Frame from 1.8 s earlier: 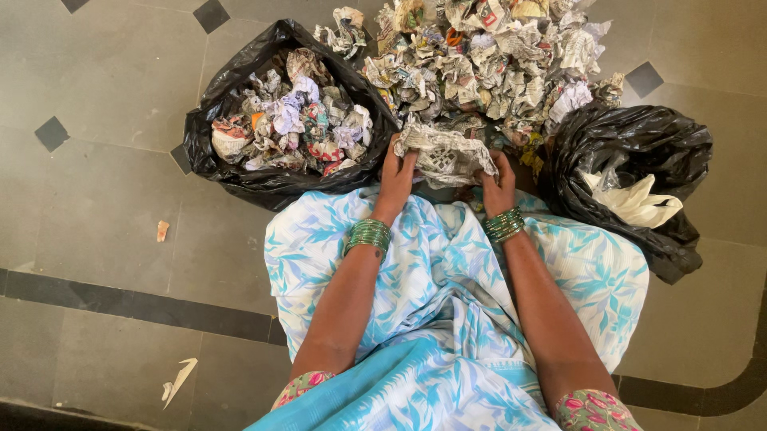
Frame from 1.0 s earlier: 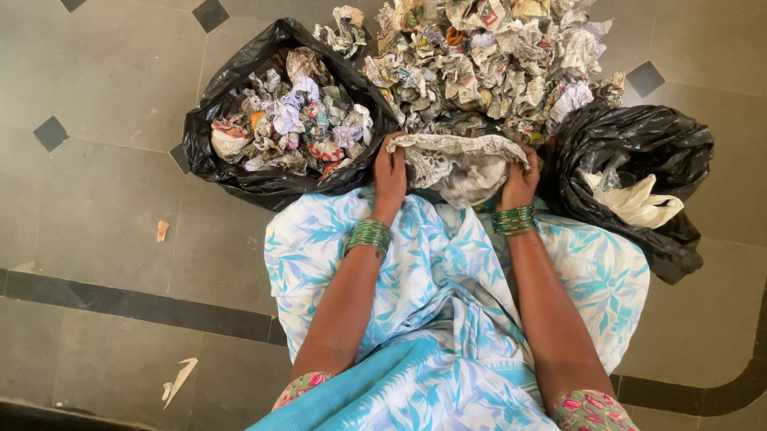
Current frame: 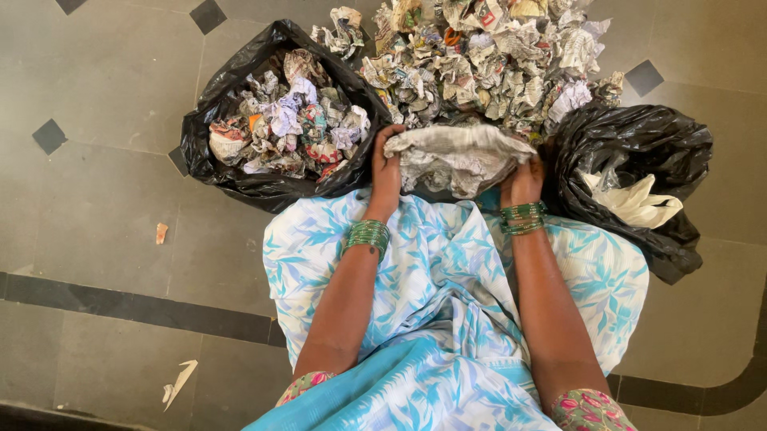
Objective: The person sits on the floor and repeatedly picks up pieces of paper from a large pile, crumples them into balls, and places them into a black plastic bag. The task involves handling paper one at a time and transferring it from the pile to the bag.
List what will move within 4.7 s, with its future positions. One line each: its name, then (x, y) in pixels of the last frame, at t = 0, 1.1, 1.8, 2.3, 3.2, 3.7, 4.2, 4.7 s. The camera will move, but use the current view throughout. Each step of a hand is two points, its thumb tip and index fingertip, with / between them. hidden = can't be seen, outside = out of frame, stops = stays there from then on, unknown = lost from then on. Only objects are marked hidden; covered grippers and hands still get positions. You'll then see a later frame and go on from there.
large newspaper sheet: (458, 158) (453, 172) (445, 173) (404, 147) (443, 138) (440, 145) (443, 152) (433, 154)
left hand: (398, 147)/(400, 130) (415, 147)/(426, 157) (428, 141)/(426, 144) (323, 111)/(338, 112) (393, 148)/(380, 125) (369, 144)/(355, 131) (414, 155)/(409, 140) (424, 170)/(407, 138)
right hand: (519, 157)/(522, 147) (473, 158)/(505, 125) (455, 151)/(464, 152) (514, 161)/(508, 158) (496, 162)/(515, 128) (503, 172)/(532, 129) (454, 193)/(465, 142) (432, 214)/(458, 157)

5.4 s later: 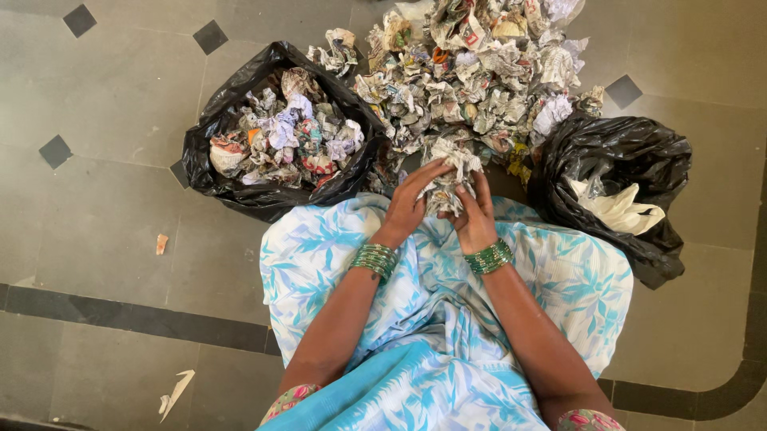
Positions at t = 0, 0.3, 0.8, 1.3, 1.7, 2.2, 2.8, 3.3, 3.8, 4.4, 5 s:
large newspaper sheet: (447, 176) (447, 174) (446, 187) (450, 170) (432, 186) (421, 189) (416, 190) (410, 185) (402, 195) (416, 200) (413, 200)
left hand: (420, 195)/(444, 162) (447, 195)/(438, 170) (436, 182)/(438, 175) (432, 178)/(453, 186) (434, 181)/(434, 171) (405, 167)/(415, 168) (405, 167)/(435, 168) (407, 176)/(407, 157) (369, 161)/(396, 142) (394, 162)/(435, 157) (418, 174)/(430, 174)
right hand: (457, 191)/(469, 165) (448, 194)/(469, 162) (458, 187)/(481, 152) (478, 172)/(475, 155) (446, 183)/(445, 176) (421, 202)/(419, 182) (417, 187)/(414, 168) (410, 184)/(403, 157) (404, 193)/(398, 180) (417, 177)/(410, 172) (423, 168)/(420, 140)

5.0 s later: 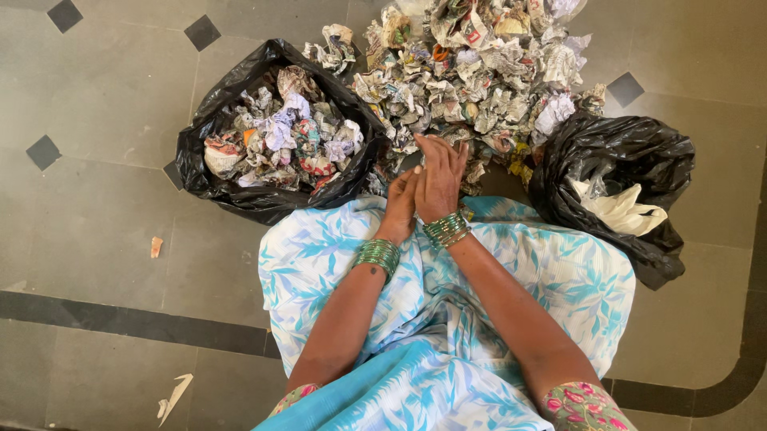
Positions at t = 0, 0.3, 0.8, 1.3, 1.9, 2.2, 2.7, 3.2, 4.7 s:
large newspaper sheet: (412, 198) (410, 198) (339, 147) (315, 123) (288, 95) (287, 105) stops
small newspaper scrap: hidden hidden (438, 186) (438, 186) (438, 186) (438, 186) (438, 186) (438, 186) (441, 171)
left hand: (417, 171)/(429, 172) (398, 163)/(408, 190) (316, 126)/(330, 135) (325, 138)/(306, 108) (332, 112)/(303, 78) (448, 194)/(452, 192) (505, 240)/(498, 221) (490, 274)/(493, 260) (435, 178)/(434, 186)
right hand: (422, 166)/(420, 137) (424, 193)/(420, 165) (456, 191)/(449, 170) (460, 189)/(454, 161) (470, 177)/(473, 154) (472, 160)/(476, 148) (474, 168)/(477, 155) (469, 169)/(469, 156) (441, 191)/(458, 167)

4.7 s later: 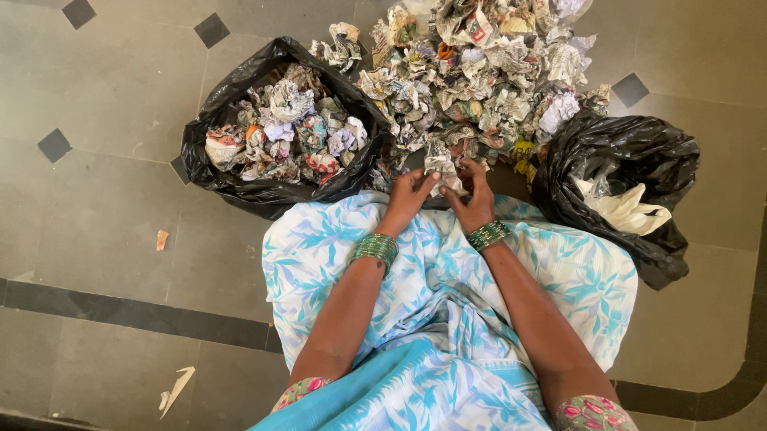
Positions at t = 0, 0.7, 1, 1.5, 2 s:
left hand: (437, 177)/(436, 185) (437, 182)/(436, 181) (428, 178)/(422, 171) (434, 174)/(428, 180) (446, 192)/(438, 176)
right hand: (443, 190)/(460, 166) (467, 177)/(467, 180) (474, 173)/(471, 180) (462, 181)/(454, 184) (451, 187)/(454, 175)

